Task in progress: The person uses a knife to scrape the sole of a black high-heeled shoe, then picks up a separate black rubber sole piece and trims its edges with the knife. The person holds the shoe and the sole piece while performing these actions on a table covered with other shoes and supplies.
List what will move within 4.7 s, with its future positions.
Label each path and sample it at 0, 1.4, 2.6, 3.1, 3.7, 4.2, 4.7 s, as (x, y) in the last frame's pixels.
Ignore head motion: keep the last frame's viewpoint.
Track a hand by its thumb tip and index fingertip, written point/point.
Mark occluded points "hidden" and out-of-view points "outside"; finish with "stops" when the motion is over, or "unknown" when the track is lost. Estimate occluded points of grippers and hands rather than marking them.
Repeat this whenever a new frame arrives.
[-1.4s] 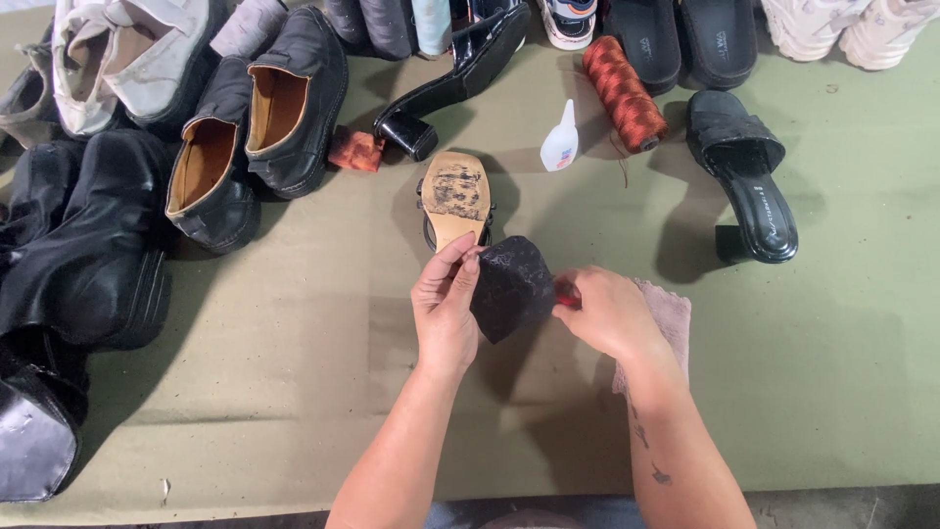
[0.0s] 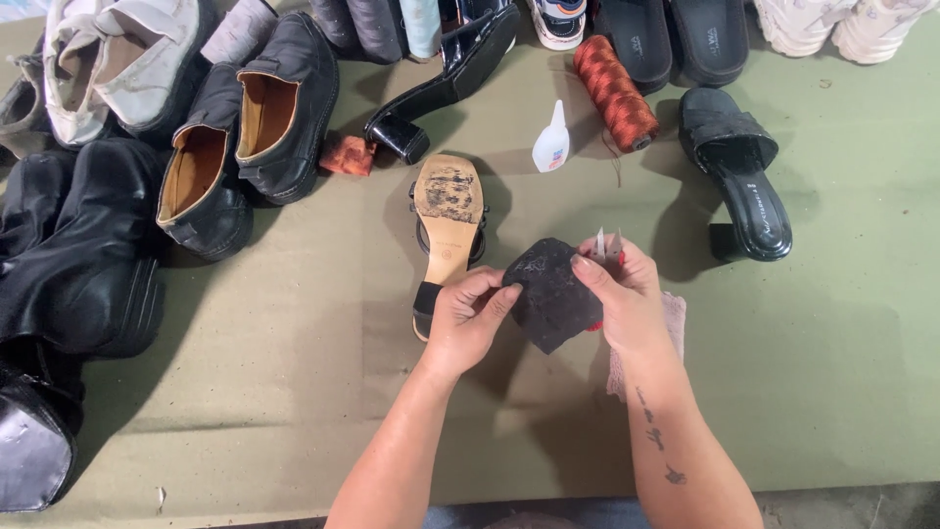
black rubber sole piece: (552, 294) (513, 278) (517, 261) (540, 260) (545, 262) stops
red-handled thread snips: (605, 276) (552, 325) (527, 326) (538, 305) (545, 301) (550, 304) (539, 309)
left hand: (513, 287)/(519, 289) (503, 279)/(496, 284) (471, 267)/(485, 280) (495, 274)/(507, 287) (499, 276)/(512, 288) (505, 277)/(521, 286) (506, 275)/(522, 287)
right hand: (575, 259)/(581, 256) (561, 279)/(540, 281) (518, 293)/(511, 307) (526, 292)/(524, 308) (529, 290)/(535, 316) (532, 298)/(537, 320) (522, 294)/(529, 323)

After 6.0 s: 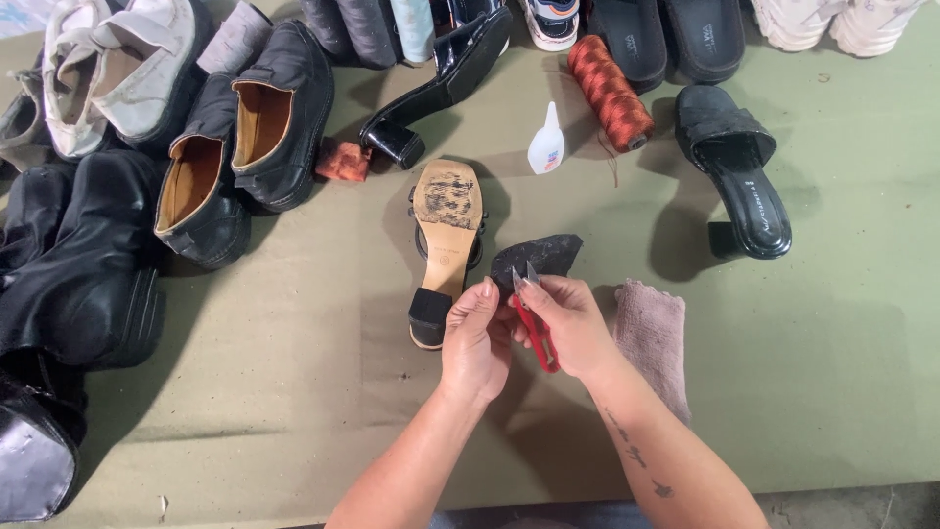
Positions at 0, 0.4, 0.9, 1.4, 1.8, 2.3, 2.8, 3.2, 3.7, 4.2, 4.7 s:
black rubber sole piece: (533, 262) (534, 265) (526, 264) (525, 266) (519, 261) (518, 259) (512, 259) (515, 262) (510, 259) (524, 254) (504, 259)
red-handled thread snips: (535, 319) (530, 316) (528, 307) (531, 308) (526, 319) (521, 310) (522, 318) (516, 309) (516, 319) (517, 319) (522, 311)
left hand: (492, 283)/(507, 295) (491, 275)/(512, 276) (475, 274)/(491, 281) (476, 276)/(490, 284) (472, 273)/(489, 282) (471, 273)/(485, 284) (464, 272)/(481, 286) (462, 269)/(478, 283) (456, 271)/(476, 279) (481, 278)/(496, 264) (473, 275)/(481, 269)
right hand: (518, 282)/(518, 311) (508, 299)/(515, 324) (511, 305)/(519, 328) (510, 304)/(519, 328) (505, 295)/(510, 321) (502, 297)/(508, 321) (502, 291)/(503, 313) (502, 297)/(508, 318) (508, 288)/(500, 305) (502, 289)/(496, 307) (509, 290)/(503, 302)

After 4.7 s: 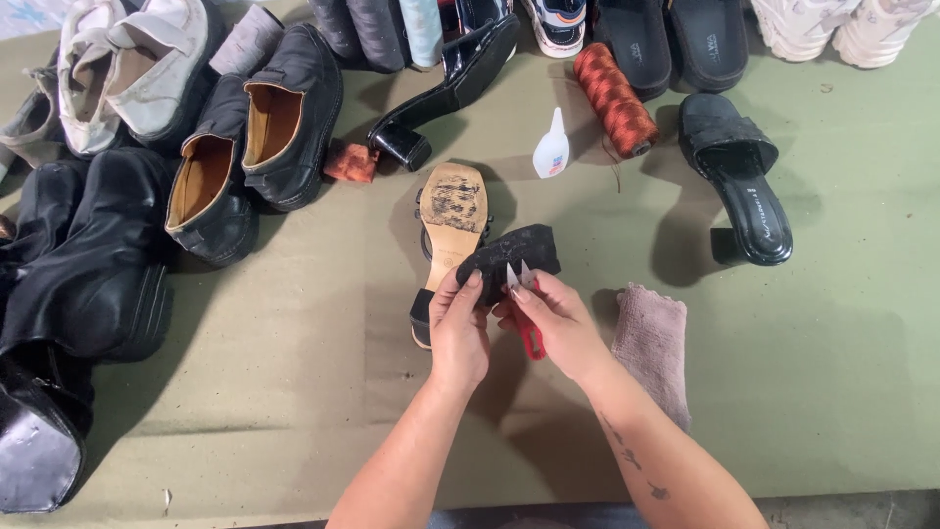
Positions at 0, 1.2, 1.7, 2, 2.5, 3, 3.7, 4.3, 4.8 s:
black rubber sole piece: (508, 260) (513, 271) (511, 273) (509, 270) (509, 271) (505, 283) (498, 309) stops
left hand: (478, 276)/(485, 270) (469, 265)/(502, 288) (469, 260)/(494, 288) (469, 260)/(493, 288) (472, 253)/(499, 281) (479, 269)/(496, 282) (486, 274)/(493, 282) (488, 274)/(493, 282) (488, 267)/(503, 280)
right hand: (513, 291)/(507, 303) (511, 295)/(515, 309) (502, 296)/(504, 308) (508, 287)/(510, 301) (509, 290)/(509, 304) (515, 293)/(517, 304) (523, 308)/(525, 318) stops

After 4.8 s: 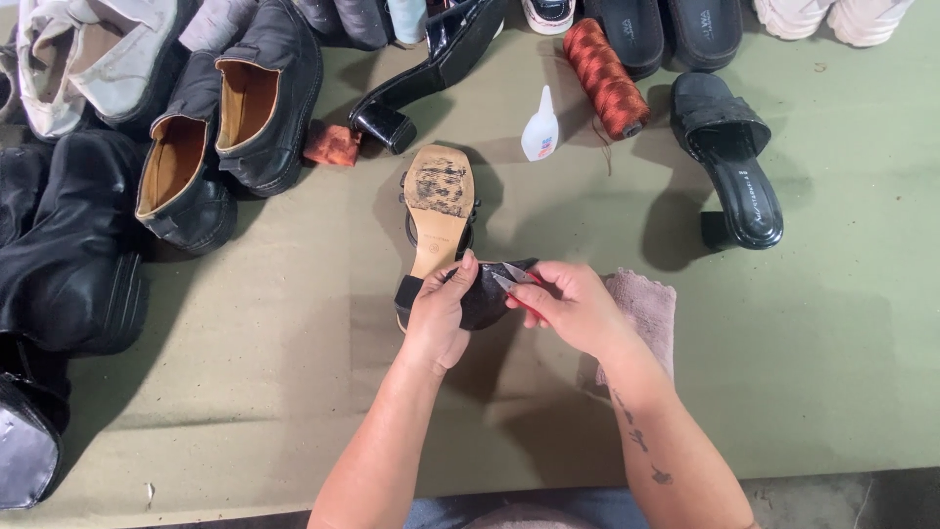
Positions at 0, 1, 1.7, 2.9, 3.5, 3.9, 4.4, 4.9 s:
black rubber sole piece: (489, 292) (486, 285) (494, 276) (511, 263) (506, 258) (505, 254) stops
red-handled thread snips: (530, 295) (522, 292) (556, 271) (576, 269) (518, 294) (517, 300) (525, 302) (524, 292)
left hand: (476, 254)/(491, 266) (466, 249)/(486, 265) (449, 245)/(480, 247) (493, 263)/(500, 267) (464, 253)/(476, 260) stops
right hand: (512, 287)/(512, 301) (507, 283)/(508, 294) (554, 240)/(551, 242) (568, 236)/(565, 239) (506, 291)/(508, 305) (503, 287)/(506, 302) (506, 275)/(507, 291) (514, 267)/(511, 284)

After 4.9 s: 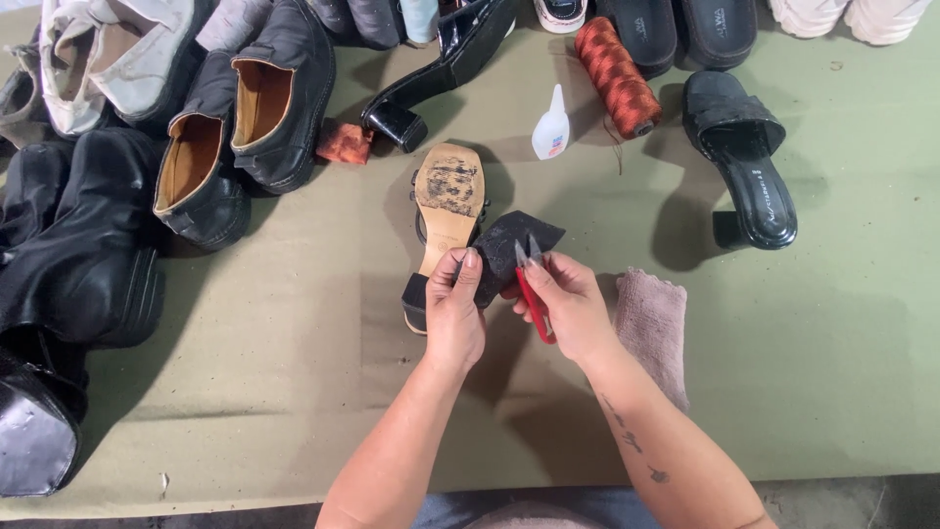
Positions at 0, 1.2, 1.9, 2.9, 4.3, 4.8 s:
black rubber sole piece: (511, 250) (516, 259) (532, 229) (521, 262) (512, 315) (503, 307)
red-handled thread snips: (535, 291) (567, 278) (609, 269) (536, 291) (554, 293) (553, 308)
left hand: (468, 251)/(480, 260) (477, 251)/(488, 246) (486, 253)/(506, 273) (520, 273)/(522, 267) (504, 280)/(499, 293) (502, 268)/(503, 270)
right hand: (524, 265)/(521, 282) (540, 258)/(554, 253) (622, 244)/(618, 239) (527, 264)/(520, 268) (519, 287)/(527, 272) (539, 286)/(534, 307)

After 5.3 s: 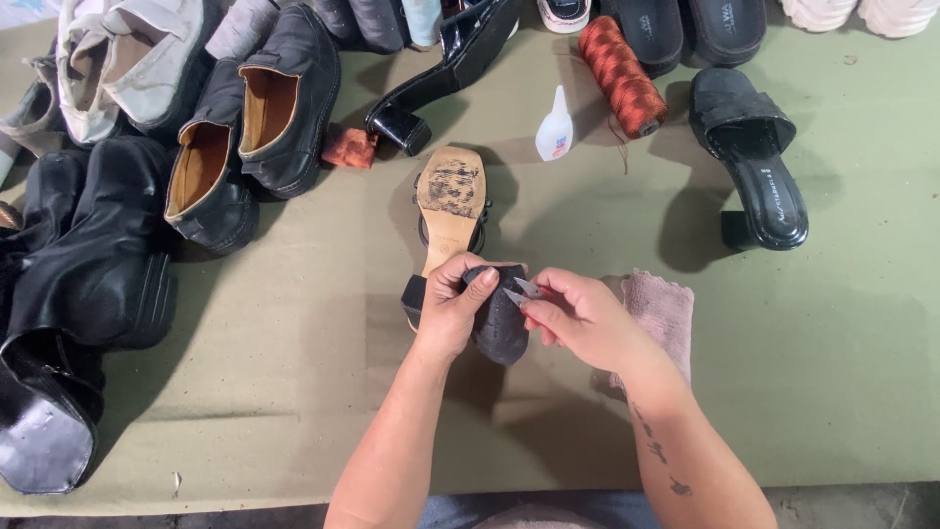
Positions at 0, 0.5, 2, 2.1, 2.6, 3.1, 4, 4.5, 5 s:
black rubber sole piece: (499, 314) (502, 321) (502, 314) (502, 311) (502, 312) (501, 312) (510, 304) (514, 290) (514, 285)
red-handled thread snips: (543, 304) (544, 308) (548, 314) (549, 307) (544, 303) (532, 308) (557, 294) (581, 280) (537, 304)
left hand: (501, 266)/(501, 274) (500, 269)/(502, 267) (486, 263)/(486, 262) (488, 263)/(489, 262) (488, 265)/(491, 266) (484, 260)/(488, 265) (480, 262)/(482, 268) (468, 255)/(491, 253) (481, 255)/(491, 269)
right hand: (530, 303)/(530, 311) (528, 311)/(530, 319) (530, 297)/(524, 302) (532, 298)/(527, 301) (528, 301)/(527, 300) (520, 295)/(521, 301) (552, 266)/(548, 272) (543, 271)/(560, 263) (524, 299)/(524, 306)

